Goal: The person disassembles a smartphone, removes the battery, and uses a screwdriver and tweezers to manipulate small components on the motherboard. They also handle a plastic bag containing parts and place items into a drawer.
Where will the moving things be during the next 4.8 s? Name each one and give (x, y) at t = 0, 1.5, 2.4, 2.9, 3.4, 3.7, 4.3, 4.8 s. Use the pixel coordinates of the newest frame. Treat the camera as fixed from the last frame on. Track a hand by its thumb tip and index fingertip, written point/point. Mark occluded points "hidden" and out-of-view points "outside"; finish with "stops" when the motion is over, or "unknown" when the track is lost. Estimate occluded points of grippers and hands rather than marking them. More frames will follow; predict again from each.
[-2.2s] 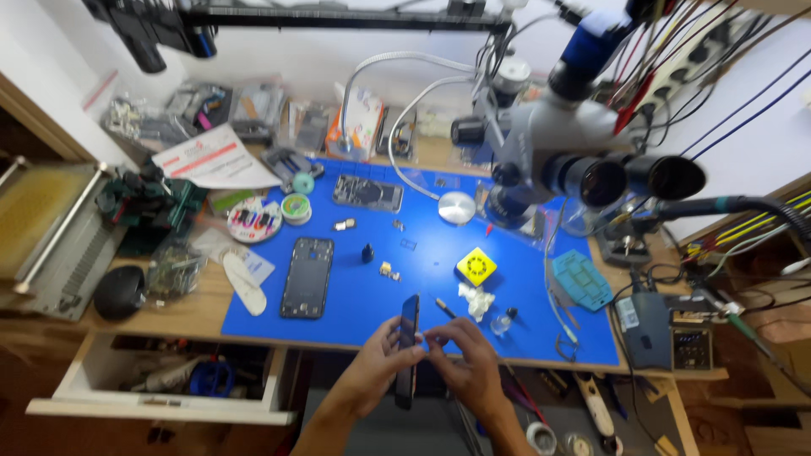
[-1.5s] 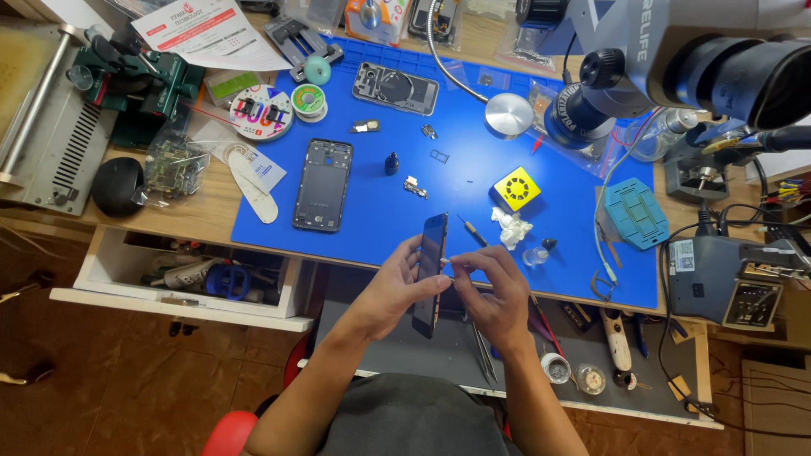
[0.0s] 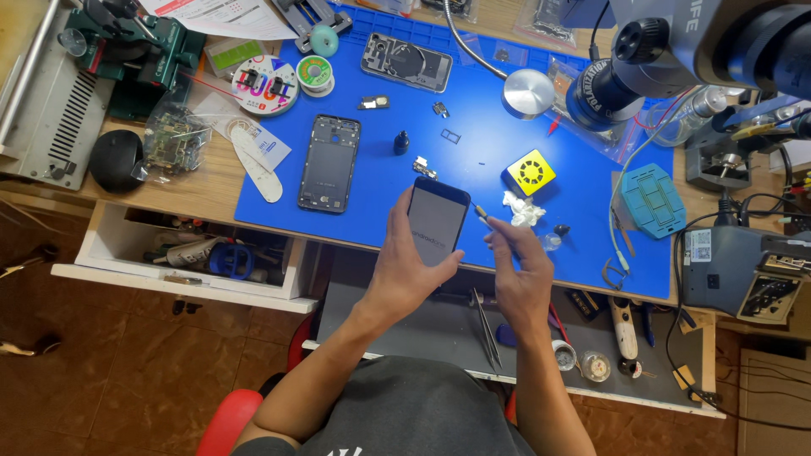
smartphone with red battery: (435, 228) (436, 220) (415, 224) (425, 230) stops
white drawer: (193, 258) (193, 258) (171, 266) (183, 277) (185, 290) stops
clear zip bag of parts: hidden hidden hidden hidden (254, 274) (208, 303) (342, 222) (346, 234)
left hand: (458, 257)/(410, 185) (447, 244)/(418, 197) (269, 258)/(272, 256) (248, 291)/(251, 290) (237, 290)/(231, 293) (168, 279)/(178, 287) (317, 242)/(325, 219) (318, 224)/(377, 218)
right hand: (496, 234)/(490, 221) (442, 265)/(462, 235) (405, 257)/(429, 238) (273, 338)/(274, 332) (274, 333)/(271, 324) (270, 308)/(286, 247) (382, 254)/(395, 257) (381, 282)/(368, 271)

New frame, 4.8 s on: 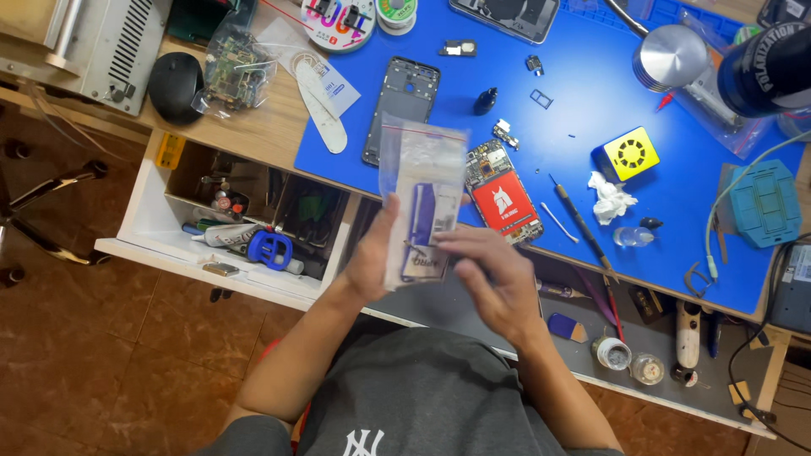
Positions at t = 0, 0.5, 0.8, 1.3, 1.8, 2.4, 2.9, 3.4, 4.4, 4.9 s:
clear zip bag of parts: (421, 203) (458, 227) (477, 197) (472, 197) (494, 219) (500, 225) (506, 220) (511, 225) (504, 226) (501, 228)
left hand: (391, 188)/(452, 187) (420, 185)/(497, 228) (404, 195)/(453, 180) (433, 213)/(434, 184) (452, 215)/(452, 213) (469, 228)/(460, 219) (463, 217)/(467, 218) (474, 229)/(476, 236) (473, 243)/(462, 229) (471, 244)/(460, 224)
right hand: (458, 262)/(442, 247) (514, 191)/(533, 155) (549, 189)/(567, 187) (574, 207)/(540, 197) (516, 241)/(504, 225) (506, 250)/(495, 223) (502, 233)/(506, 215) (501, 230)/(506, 230) (497, 231)/(512, 234) (499, 258)/(492, 226)

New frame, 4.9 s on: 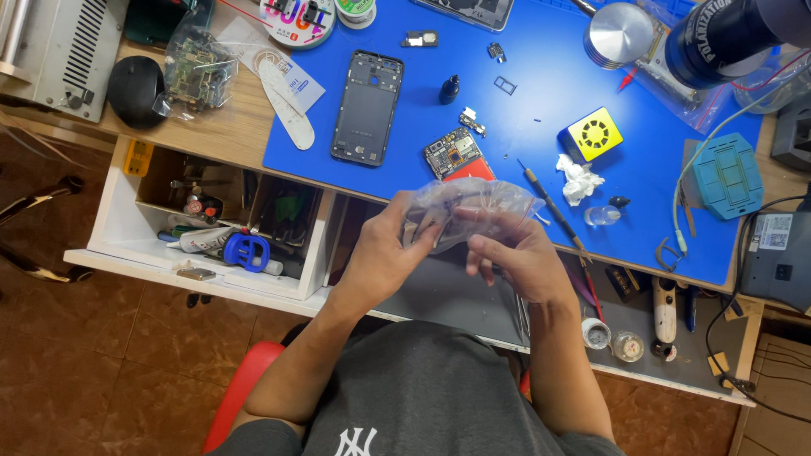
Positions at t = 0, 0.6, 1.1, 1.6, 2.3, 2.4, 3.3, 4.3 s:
white drawer: (210, 234) (210, 234) (210, 234) (210, 234) (210, 234) (210, 234) (211, 237) (221, 186)
clear zip bag of parts: (469, 212) (437, 196) (327, 182) (318, 239) (290, 230) (292, 222) hidden hidden
small flex cable part: hidden hidden (529, 209) hidden hidden hidden (464, 197) (499, 190)
left hand: (439, 229)/(427, 210) (405, 216)/(395, 188) (284, 221)/(271, 207) (279, 267)/(257, 255) (277, 257)/(283, 225) (275, 250)/(283, 218) (303, 231)/(312, 226) (295, 193)/(291, 183)
right hand: (468, 242)/(462, 211) (525, 212)/(523, 184) (534, 203)/(554, 189) (297, 250)/(286, 250) (335, 225)/(322, 187) (358, 215)/(347, 178) (467, 196)/(478, 181) (512, 197)/(517, 187)

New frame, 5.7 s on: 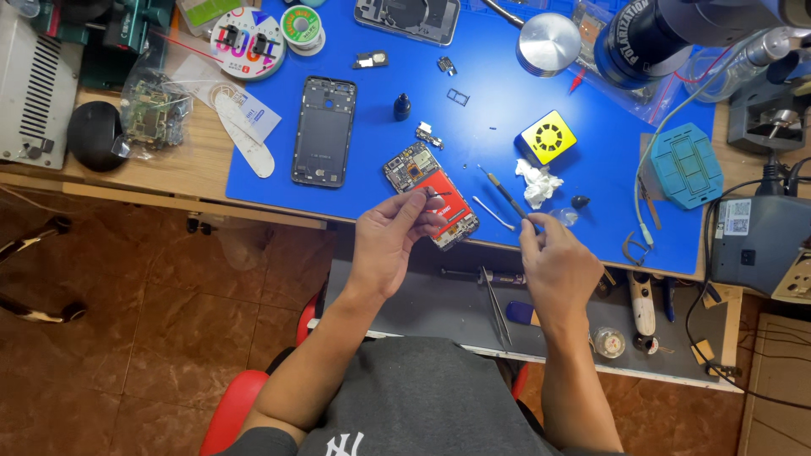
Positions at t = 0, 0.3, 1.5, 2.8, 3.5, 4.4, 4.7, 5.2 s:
small flex cable part: (437, 194) (440, 209) (444, 210) stops
black-handled precision knife: (513, 203) (564, 255) (522, 285) (498, 280) (489, 280) (486, 273) (514, 272) (514, 262)
left hand: (420, 197)/(430, 191) (424, 207)/(434, 205) (435, 205)/(439, 212) (440, 206)/(443, 208) (437, 209)/(439, 209) (439, 212)/(443, 210) (434, 215)/(438, 218) (435, 217)/(429, 227)
right hand: (529, 223)/(532, 218) (539, 250)/(551, 237) (485, 239)/(500, 228) (459, 230)/(461, 220) (449, 230)/(455, 220) (447, 228)/(453, 218) (486, 227)/(479, 218) (465, 229)/(472, 216)

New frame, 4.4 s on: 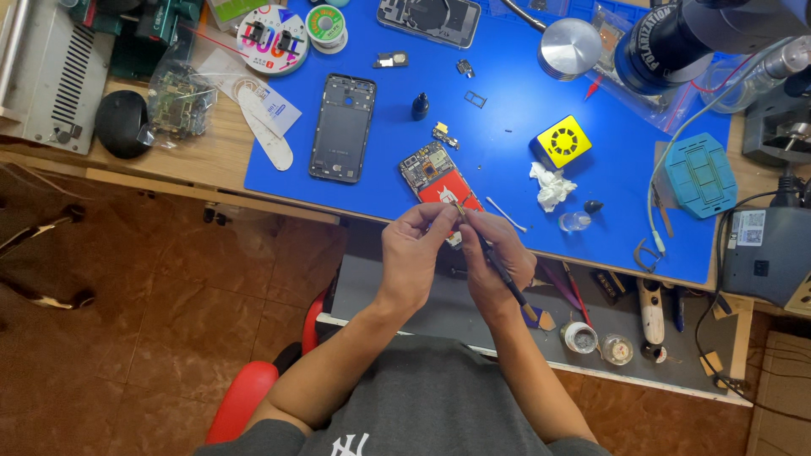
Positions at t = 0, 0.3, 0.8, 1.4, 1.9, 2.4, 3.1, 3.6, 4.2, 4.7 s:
black-handled precision knife: (502, 270) (531, 269) (529, 260) (527, 258) (525, 259) (525, 261) (526, 269) stops
left hand: (456, 209)/(459, 208) (451, 212)/(454, 216) (451, 215)/(445, 225) (457, 214)/(451, 224) (458, 218)/(452, 226) (460, 222)/(452, 232) (459, 218)/(440, 196) (458, 220)/(441, 191) (457, 217)/(444, 190) (458, 221)/(447, 194)
right hand: (463, 225)/(470, 215) (503, 225)/(495, 217) (481, 227)/(488, 215) (486, 222)/(489, 216) (485, 225)/(489, 218) (482, 226)/(489, 220) (480, 229)/(487, 224) stops

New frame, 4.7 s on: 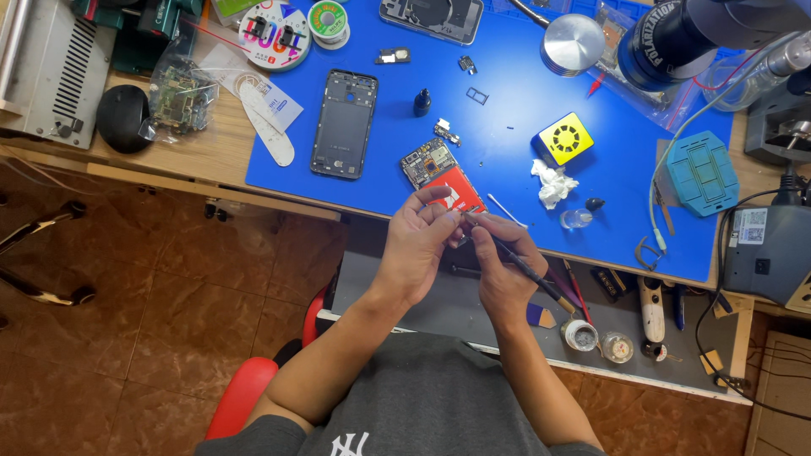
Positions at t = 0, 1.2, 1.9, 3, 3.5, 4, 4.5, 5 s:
small flex cable part: (465, 214) (465, 214) (466, 215) (446, 213) (447, 217) (456, 229) (454, 236) (463, 232)
black-handled precision knife: (525, 266) (525, 268) (523, 270) (534, 252) (502, 171) stops
left hand: (460, 217)/(448, 190) (459, 214)/(444, 189) (461, 217)/(446, 190) (436, 214)/(434, 205) (439, 219)/(438, 221) (447, 214)/(452, 217) (455, 220)/(454, 231) (455, 228)/(457, 222)
right hand: (479, 229)/(484, 222) (483, 232)/(488, 225) (478, 233)/(485, 228) (548, 217)/(535, 213) (495, 177)/(492, 163) (465, 245)/(464, 259) (459, 243)/(454, 252) (471, 241)/(480, 232)

